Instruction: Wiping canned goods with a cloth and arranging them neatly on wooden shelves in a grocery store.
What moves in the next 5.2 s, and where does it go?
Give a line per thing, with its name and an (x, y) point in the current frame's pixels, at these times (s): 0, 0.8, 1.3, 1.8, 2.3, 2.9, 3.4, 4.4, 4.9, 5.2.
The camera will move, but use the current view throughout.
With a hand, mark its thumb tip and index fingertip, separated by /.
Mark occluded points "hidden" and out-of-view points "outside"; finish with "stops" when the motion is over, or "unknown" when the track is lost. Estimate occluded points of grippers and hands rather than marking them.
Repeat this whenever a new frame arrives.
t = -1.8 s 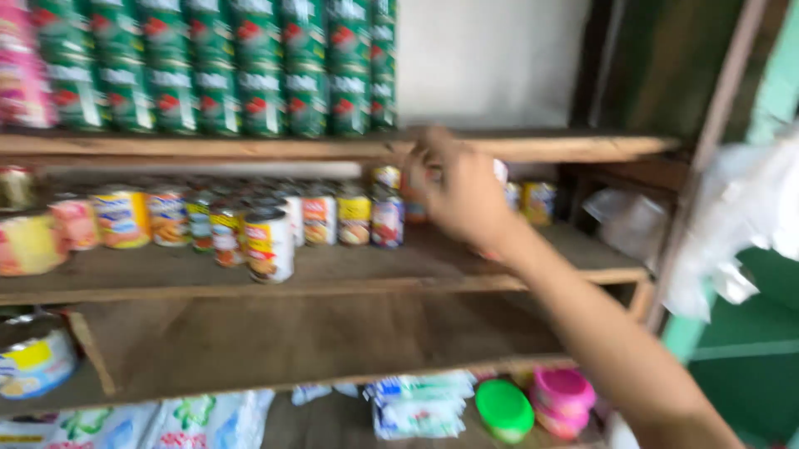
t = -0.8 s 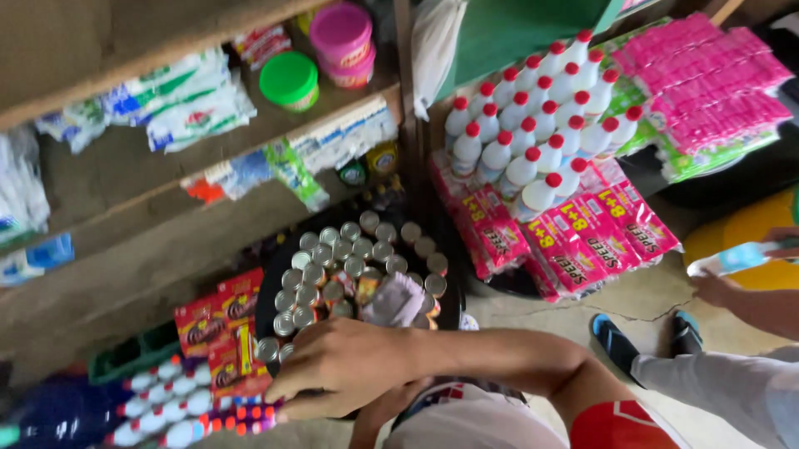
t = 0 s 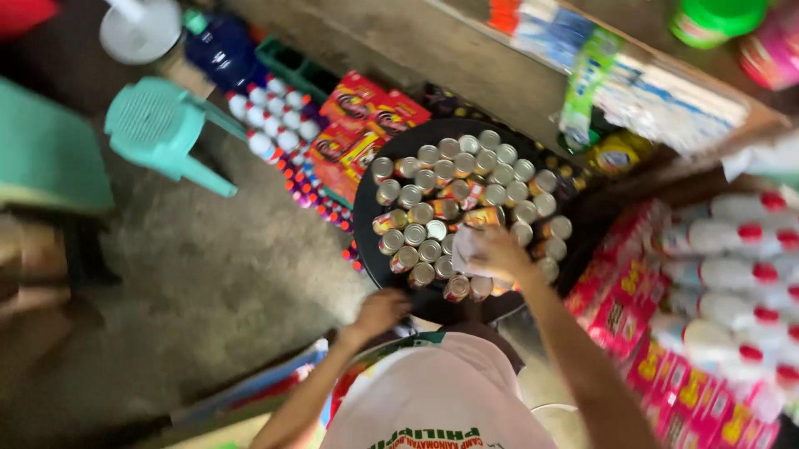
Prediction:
pale lilac cloth: (472, 251) (420, 227) (334, 358) (301, 385) outside outside (290, 364) (281, 377) (314, 335) (292, 403)
green KIM can: hidden outside outside outside outside outside outside (256, 430) (279, 410) (253, 396)
left hand: (403, 309)/(401, 306) (388, 410)/(390, 411) outside outside outside outside/(209, 424) outside (289, 372)/(295, 338) (294, 360)/(310, 332) (289, 358)/(317, 333)
right hand: (469, 267)/(469, 238) (415, 225)/(415, 211) (340, 316)/(325, 323) (312, 350)/(300, 344) outside (259, 441)/(236, 407) (317, 356)/(311, 331) (305, 385)/(281, 366) (328, 351)/(317, 333) (319, 410)/(292, 395)

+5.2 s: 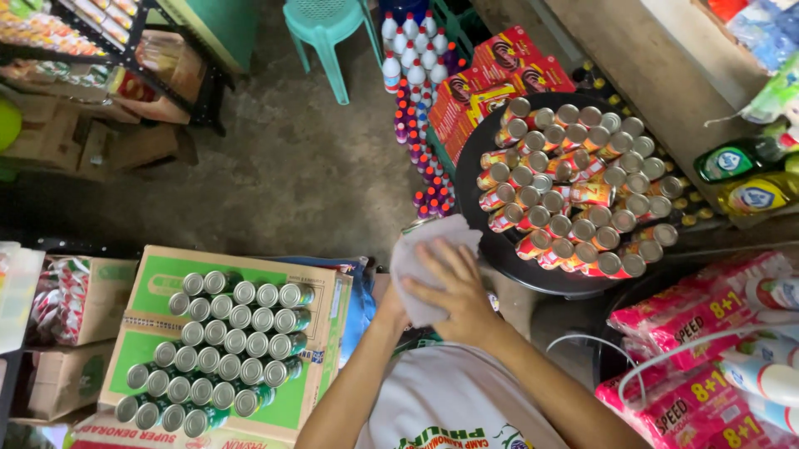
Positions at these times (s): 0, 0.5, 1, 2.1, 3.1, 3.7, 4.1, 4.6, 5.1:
pale lilac cloth: (427, 262) (427, 260) (425, 271) (518, 255) (535, 219) (569, 235) (555, 216) (554, 223) (556, 235)
green KIM can: (413, 232) (415, 233) (418, 235) (495, 221) (520, 235) (512, 221) (506, 211) (512, 217) (514, 210)
left hand: (406, 239)/(436, 230) (409, 256)/(427, 242) (408, 241)/(433, 236) (489, 230)/(518, 217) (482, 229)/(522, 207) (547, 250)/(530, 212) (516, 216)/(513, 199) (492, 211)/(523, 198) (490, 208)/(525, 192)
right hand: (431, 288)/(421, 259) (425, 298)/(402, 269) (423, 295)/(428, 261) (523, 280)/(516, 252) (544, 236)/(533, 222) (568, 250)/(561, 226) (558, 232)/(551, 198) (549, 236)/(553, 204) (561, 253)/(547, 224)

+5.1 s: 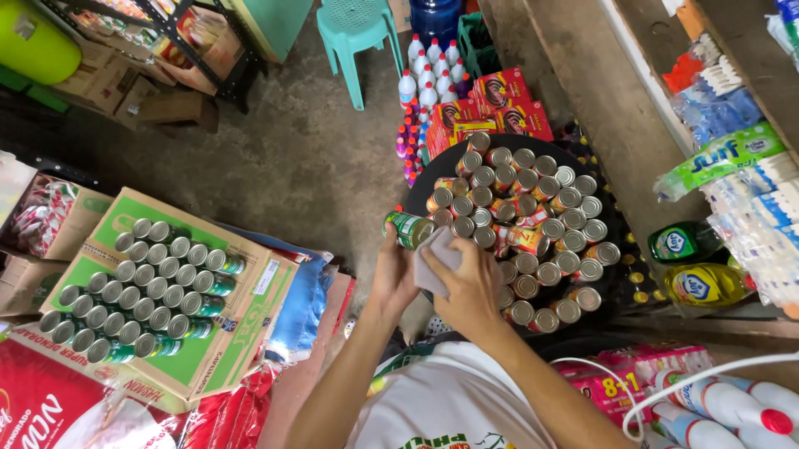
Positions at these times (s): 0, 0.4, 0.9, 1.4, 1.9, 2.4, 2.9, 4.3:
pale lilac cloth: (434, 262) (440, 257) (448, 239) (439, 241) (423, 253) (436, 229) (436, 244) (481, 274)
green KIM can: (408, 229) (407, 228) (408, 228) (401, 223) (395, 221) (413, 223) (413, 244) (459, 239)
left hand: (388, 223)/(429, 217) (389, 220)/(430, 215) (392, 221)/(426, 219) (384, 217)/(420, 213) (377, 216)/(418, 211) (425, 231)/(420, 211) (412, 235)/(420, 222) (460, 239)/(452, 213)
right hand: (439, 281)/(425, 248) (444, 279)/(429, 247) (443, 274)/(430, 236) (443, 273)/(423, 235) (423, 275)/(411, 236) (432, 247)/(431, 211) (429, 255)/(436, 226) (483, 246)/(475, 233)

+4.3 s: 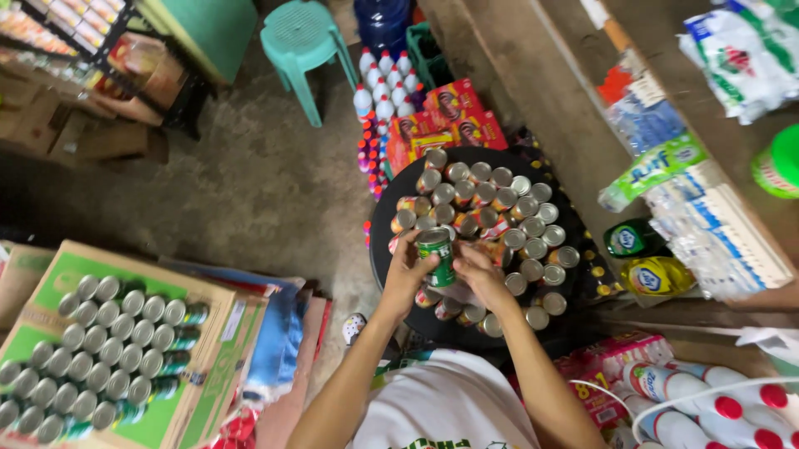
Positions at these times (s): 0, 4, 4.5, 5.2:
pale lilac cloth: (459, 288) hidden hidden (505, 248)

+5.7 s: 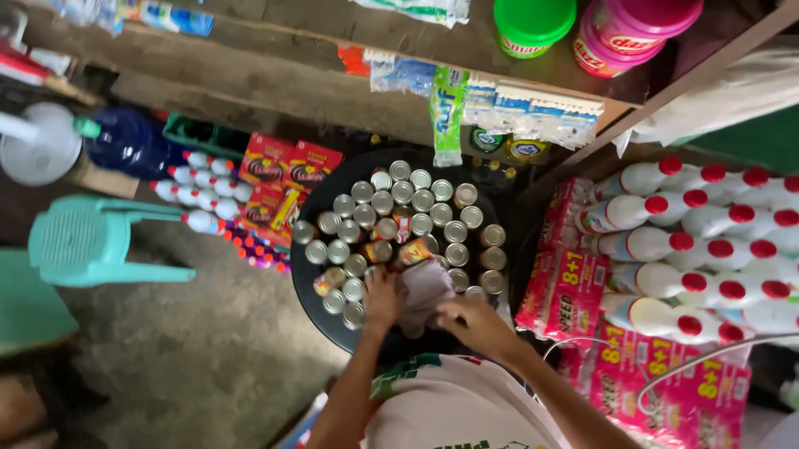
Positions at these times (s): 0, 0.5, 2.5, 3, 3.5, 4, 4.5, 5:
pale lilac cloth: (424, 293) (426, 350) hidden hidden outside outside outside outside
green KIM can: hidden hidden outside outside outside (356, 359) (427, 319) (442, 317)
left hand: (405, 289)/(392, 272) (411, 310)/(402, 298) outside outside outside (341, 358)/(334, 332) (408, 312)/(423, 298) (414, 315)/(429, 296)
right hand: (440, 318)/(439, 304) (479, 375)/(465, 349) unknown

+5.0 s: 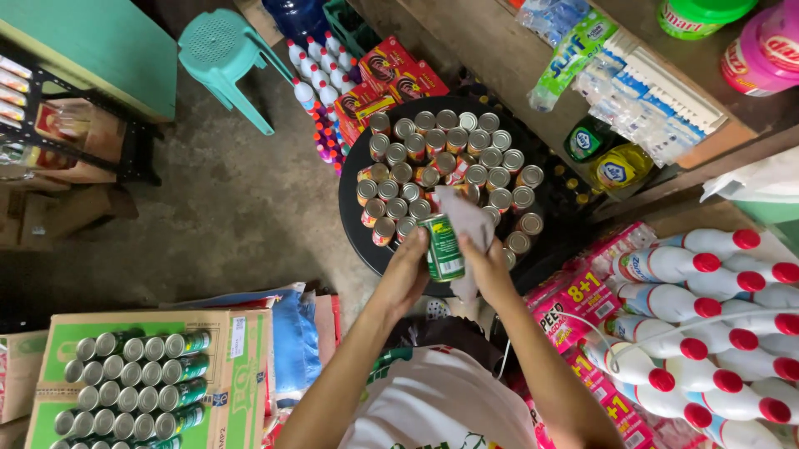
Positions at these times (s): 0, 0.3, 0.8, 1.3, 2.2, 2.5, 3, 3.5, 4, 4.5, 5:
pale lilac cloth: (469, 231) (420, 280) (422, 282) (414, 277) (449, 237) (453, 254) (493, 246) (450, 247) (450, 261) (422, 269) (440, 256)
green KIM can: (442, 248) (420, 226) (420, 230) (408, 230) (419, 224) (426, 225) (415, 226) (423, 248) (421, 244) (412, 227) (413, 246)
left hand: (420, 228)/(442, 226) (397, 223)/(435, 229) (405, 230)/(425, 232) (388, 232)/(430, 232) (405, 217)/(421, 208) (406, 213)/(441, 209) (431, 242)/(404, 203) (429, 262)/(427, 214) (399, 229)/(433, 218) (392, 230)/(429, 227) (387, 229)/(430, 221)
right hand: (455, 246)/(462, 209) (417, 308)/(419, 266) (418, 315)/(414, 277) (415, 302)/(430, 234) (446, 248)/(448, 223) (442, 280)/(446, 249) (484, 242)/(489, 219) (444, 274)/(449, 239) (451, 280)/(453, 226) (431, 289)/(415, 257) (439, 276)/(443, 231)

